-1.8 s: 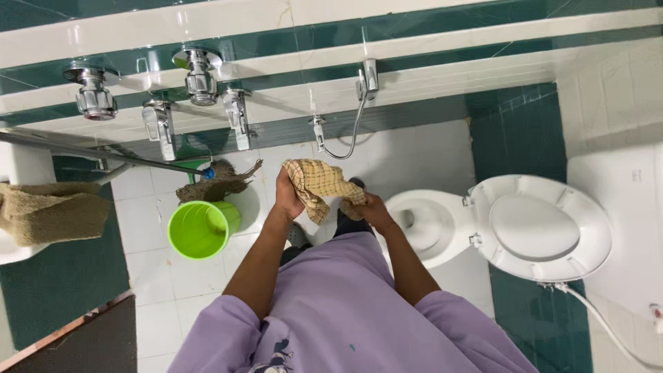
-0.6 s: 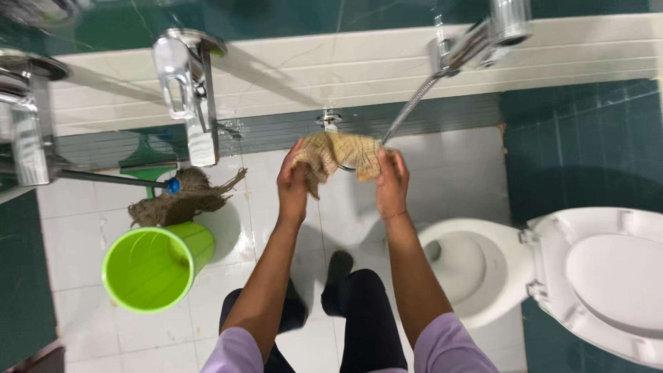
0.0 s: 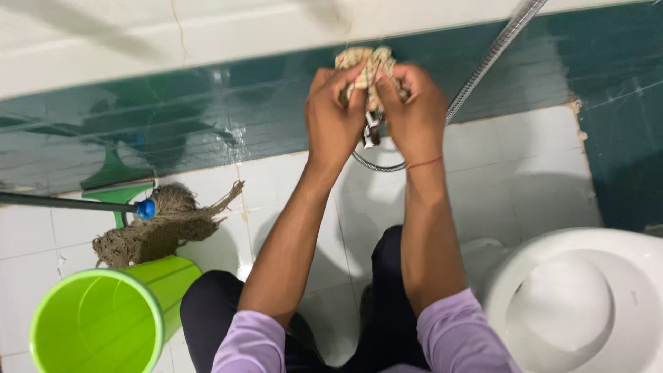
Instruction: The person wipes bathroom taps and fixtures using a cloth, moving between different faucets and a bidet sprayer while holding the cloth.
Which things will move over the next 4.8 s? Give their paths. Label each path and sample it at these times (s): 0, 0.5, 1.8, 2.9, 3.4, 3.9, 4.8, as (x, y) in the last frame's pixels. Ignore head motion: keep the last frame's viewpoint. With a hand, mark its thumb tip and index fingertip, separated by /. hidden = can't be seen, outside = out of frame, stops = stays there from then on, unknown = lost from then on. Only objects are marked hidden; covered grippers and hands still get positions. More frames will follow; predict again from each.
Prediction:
beige checked cloth: (369, 70) (371, 113) (363, 128) (361, 114) (353, 98) (337, 125) (356, 130)
left hand: (358, 85)/(363, 59) (349, 155)/(355, 134) (347, 124)/(334, 117) (337, 105)/(337, 95) (335, 85)/(331, 73) (320, 99)/(311, 99) (337, 121)/(343, 122)
right hand: (380, 73)/(389, 72) (390, 138)/(398, 126) (367, 128)/(371, 121) (392, 103)/(385, 98) (385, 93)/(377, 79) (374, 133)/(366, 137) (381, 112)/(374, 108)

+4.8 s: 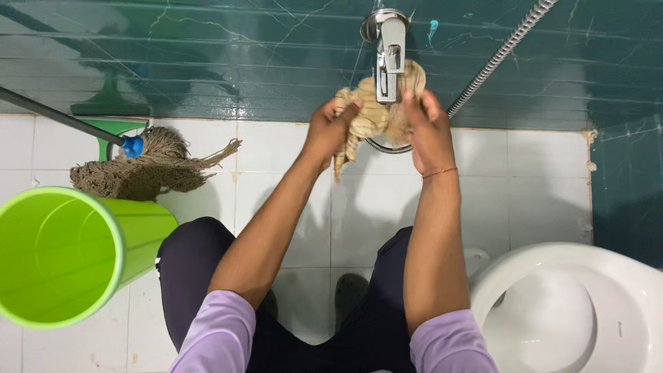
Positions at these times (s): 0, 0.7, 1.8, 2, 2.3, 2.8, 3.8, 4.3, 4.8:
beige checked cloth: (375, 114) (378, 87) (357, 142) (325, 137) (340, 49) (353, 31) (349, 52) (349, 71) (354, 56)
left hand: (359, 102)/(364, 107) (346, 176)/(338, 157) (350, 184)/(324, 138) (329, 171)/(329, 151) (275, 72)/(279, 65) (342, 48)/(343, 62) (334, 59)/(340, 68) (337, 121)/(342, 142) (332, 101)/(333, 123)
right hand: (401, 96)/(395, 95) (391, 76)/(400, 44) (358, 133)/(355, 120) (338, 156)/(336, 147) (401, 57)/(413, 41) (409, 60)/(415, 55) (380, 92)/(384, 97) (395, 81)/(396, 76) (430, 53)/(435, 37)

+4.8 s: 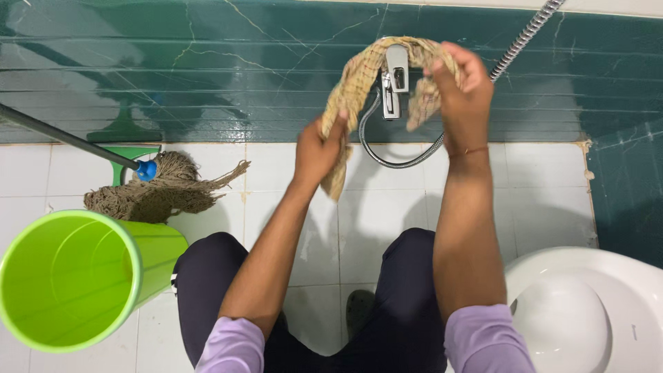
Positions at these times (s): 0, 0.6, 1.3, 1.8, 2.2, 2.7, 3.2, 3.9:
beige checked cloth: (365, 68) (373, 111) (373, 115) (368, 83) (378, 102) (536, 71) (530, 13) (419, 125)
left hand: (346, 110)/(346, 131) (317, 121)/(316, 115) (366, 124)/(355, 113) (345, 73)/(343, 58) (357, 109)/(359, 101) (454, 126)/(453, 90) outside (399, 146)/(397, 125)
right hand: (436, 61)/(439, 47) (440, 94)/(446, 102) (396, 124)/(398, 113) (407, 90)/(408, 74) (403, 113)/(408, 97) (598, 123)/(627, 83) outside (455, 126)/(462, 115)

